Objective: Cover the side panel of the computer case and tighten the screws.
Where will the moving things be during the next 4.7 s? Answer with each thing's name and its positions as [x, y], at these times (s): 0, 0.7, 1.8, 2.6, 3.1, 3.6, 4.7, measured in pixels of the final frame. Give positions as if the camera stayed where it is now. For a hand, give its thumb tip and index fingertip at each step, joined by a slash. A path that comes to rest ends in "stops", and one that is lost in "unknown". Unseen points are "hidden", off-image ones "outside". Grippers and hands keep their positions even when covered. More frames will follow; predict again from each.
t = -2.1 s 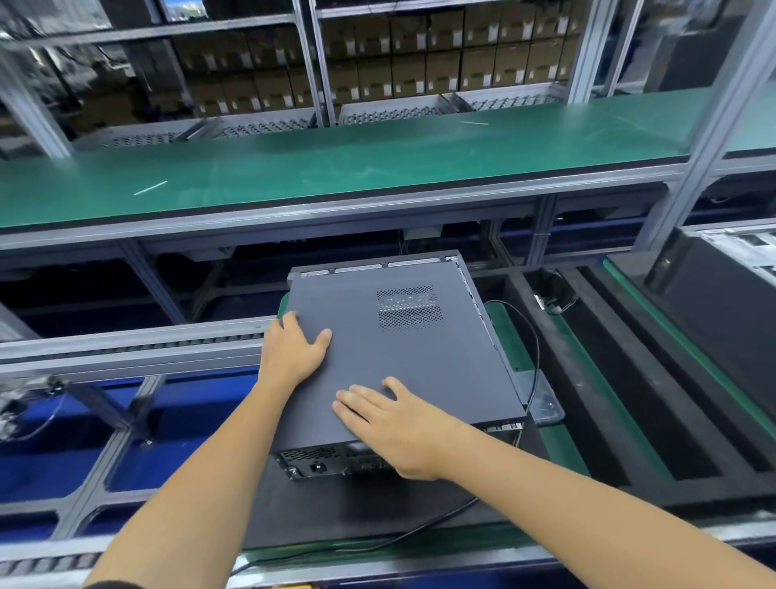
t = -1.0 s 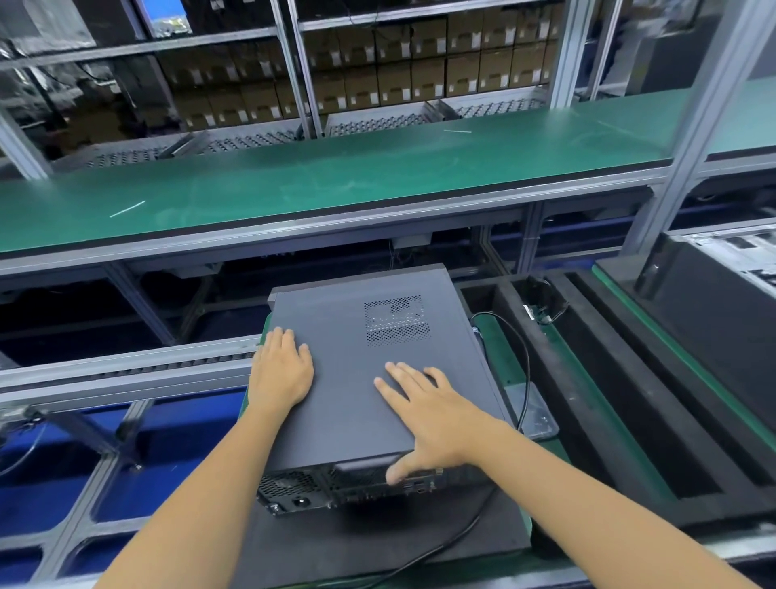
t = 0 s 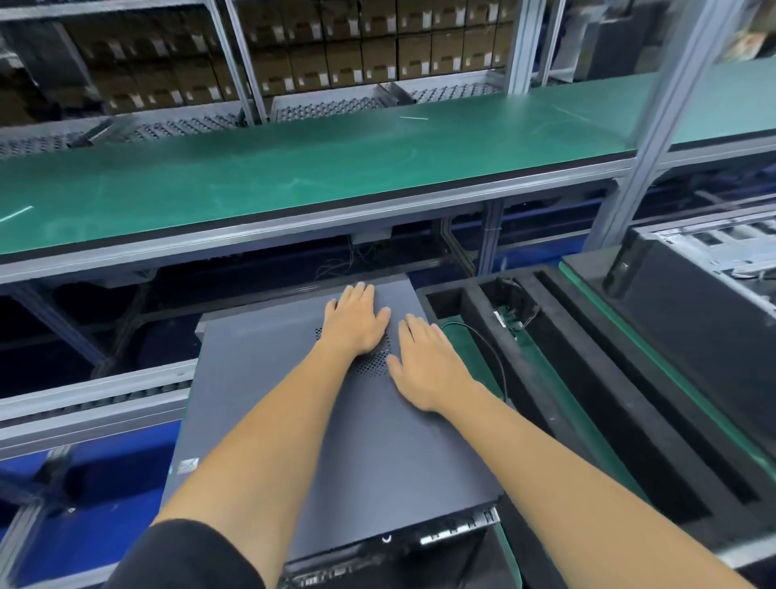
gray computer side panel: [333, 419] [328, 422] [321, 398] [327, 399] [327, 400] [332, 396] [319, 404]
left hand: [384, 305]/[368, 284] [376, 304]/[356, 276] [269, 449]/[258, 432] [185, 480]/[181, 520] [179, 509]/[178, 533] [163, 507]/[181, 539] [349, 468]/[349, 464]
right hand: [389, 349]/[402, 319] [379, 341]/[389, 302] [422, 417]/[436, 373] [437, 441]/[459, 417] [435, 451]/[461, 419] [443, 443]/[471, 426] [562, 445]/[554, 447]

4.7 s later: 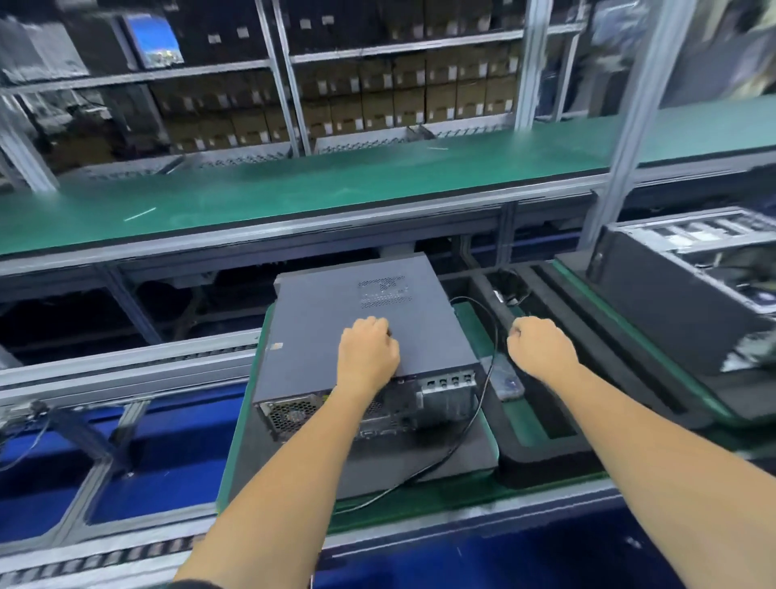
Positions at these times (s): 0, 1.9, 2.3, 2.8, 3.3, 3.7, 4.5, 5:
black corded electric screwdriver: hidden [565, 299] [574, 304] [575, 317] [561, 313] [563, 319] [559, 323] [544, 326]
clear plastic screw box: [502, 378] [502, 378] [502, 378] [506, 375] [512, 385] [517, 400] stops
left hand: [384, 332]/[383, 336] [553, 297]/[565, 274] [506, 306]/[503, 284] [497, 349]/[491, 349] [498, 350]/[496, 357] [487, 352]/[486, 345] [496, 344]/[498, 349] [504, 354]/[501, 352]
right hand: [521, 332]/[518, 340] [540, 292]/[540, 290] [551, 285]/[544, 301] [549, 308]/[546, 311] [549, 310]/[540, 309] [549, 318]/[542, 312] [543, 322]/[541, 314] [529, 327]/[526, 319]

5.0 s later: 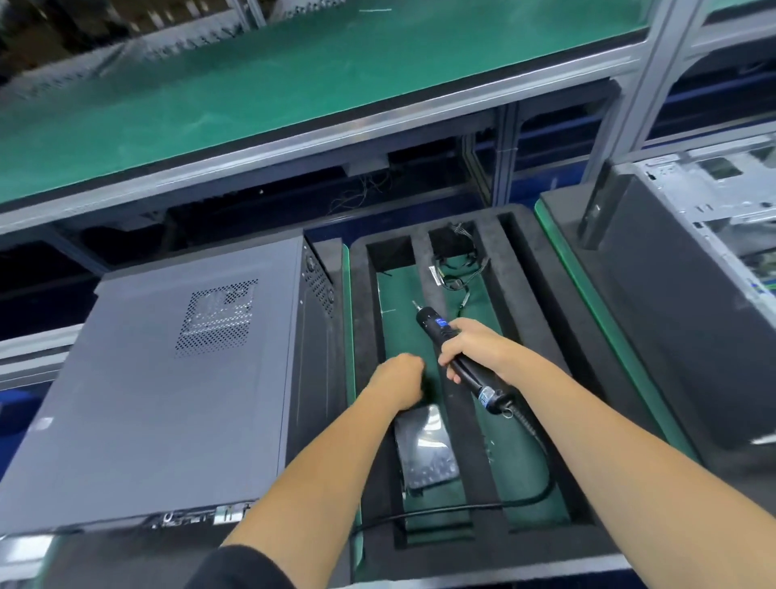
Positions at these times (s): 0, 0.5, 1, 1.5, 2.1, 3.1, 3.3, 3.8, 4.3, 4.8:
black corded electric screwdriver: [464, 358] [437, 371] [434, 371] [434, 373] [437, 375] stops
clear plastic screw box: [426, 447] [430, 461] [431, 469] [425, 473] [426, 470] stops
left hand: [414, 382]/[415, 375] [423, 417]/[426, 400] [444, 433]/[431, 397] [437, 433]/[434, 415] [405, 431]/[416, 423] [428, 437]/[431, 431] [432, 413]/[430, 416] [427, 442]/[431, 435] [425, 450]/[433, 440] [424, 440]/[432, 432]
right hand: [440, 361]/[441, 343] [417, 372]/[417, 349] [417, 374]/[419, 358] [417, 377]/[418, 360] stops

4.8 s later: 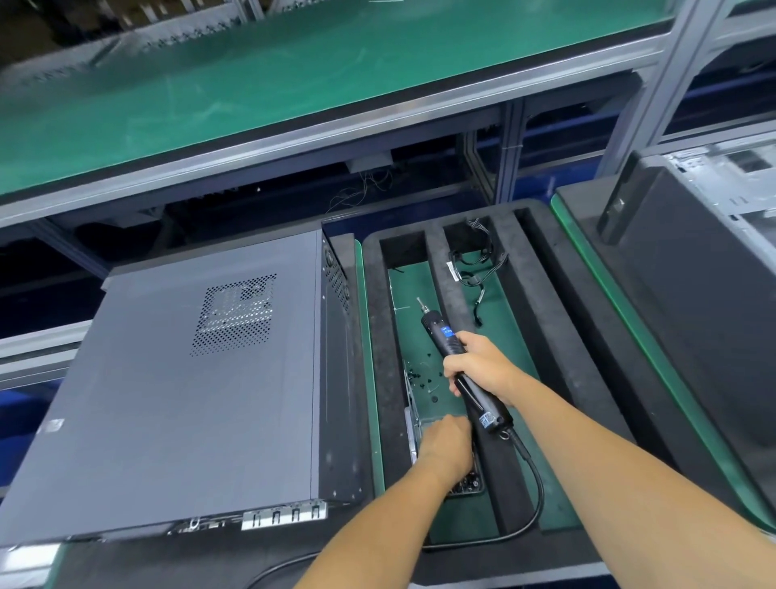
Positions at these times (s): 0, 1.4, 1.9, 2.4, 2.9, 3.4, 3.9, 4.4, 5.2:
black corded electric screwdriver: [466, 369] [465, 375] [384, 404] outside outside outside outside outside outside
left hand: [447, 438]/[454, 430] [409, 340]/[421, 344] [328, 296]/[328, 298] [153, 420]/[138, 432] [197, 528]/[194, 543] [243, 550]/[255, 537] [289, 545]/[295, 569] [290, 529]/[305, 541] [291, 524]/[308, 535]
right hand: [447, 373]/[446, 357] [434, 365]/[438, 352] [344, 428]/[345, 381] outside outside outside outside outside outside

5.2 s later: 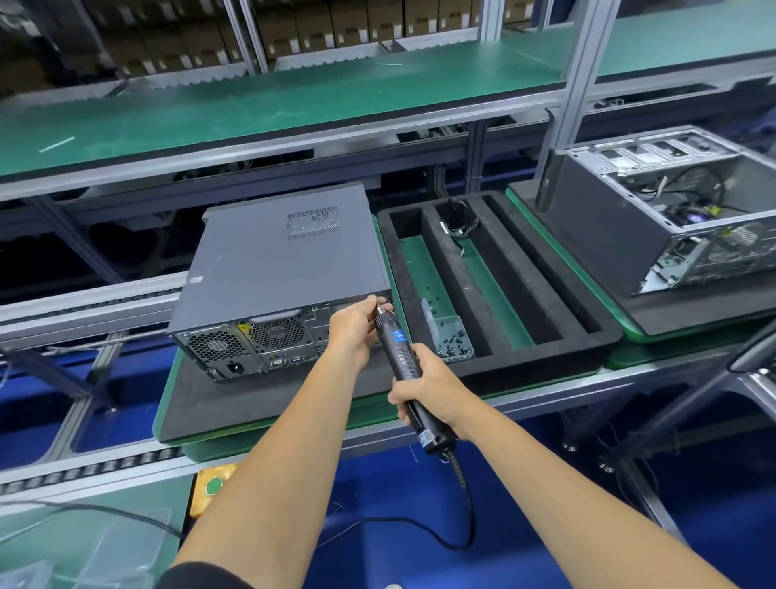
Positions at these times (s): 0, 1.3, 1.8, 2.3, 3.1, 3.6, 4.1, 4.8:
black corded electric screwdriver: [411, 378] [430, 373] [495, 322] [471, 293] [476, 286] [476, 288] [477, 288] [474, 280]
left hand: [375, 298]/[386, 301] [396, 287]/[403, 295] [443, 287]/[453, 293] [439, 316]/[444, 317] [451, 335]/[453, 333] [455, 331]/[461, 324] [462, 336]/[466, 339] [433, 245]/[437, 250]
right hand: [389, 398]/[390, 360] [393, 377]/[402, 353] [471, 322]/[480, 303] [455, 298]/[460, 281] [465, 292]/[466, 277] [465, 292]/[465, 281] [465, 292]/[466, 283] [454, 280]/[464, 277]

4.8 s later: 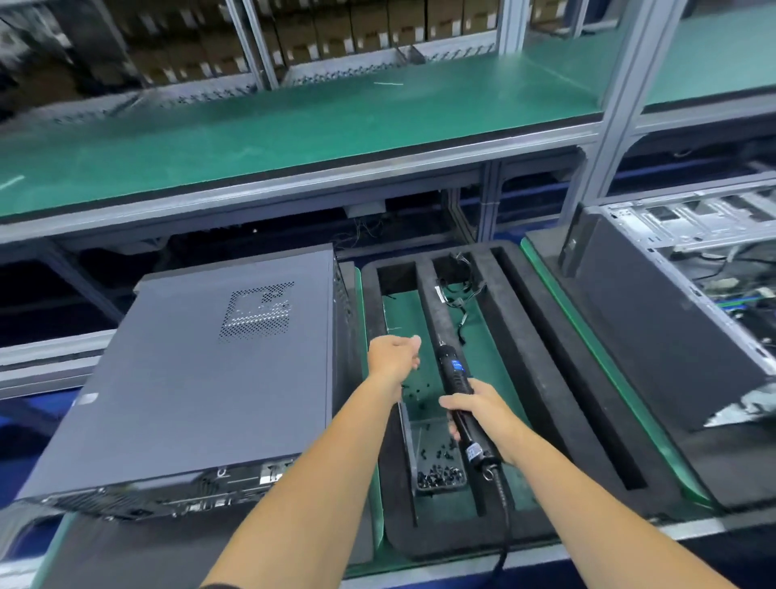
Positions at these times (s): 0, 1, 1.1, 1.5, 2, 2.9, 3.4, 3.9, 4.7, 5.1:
black corded electric screwdriver: [466, 404] [271, 562] [252, 585] outside outside outside outside outside outside outside
left hand: [415, 342]/[418, 354] [229, 386]/[225, 409] [213, 401]/[210, 424] [120, 435]/[122, 450] [80, 522]/[65, 531] [100, 509]/[108, 509] [96, 513]/[97, 518] [84, 526]/[84, 522] [71, 518]/[70, 529] [118, 444]/[118, 458]
right hand: [438, 403]/[453, 396] outside/[249, 547] outside/[228, 566] outside outside outside outside outside outside outside

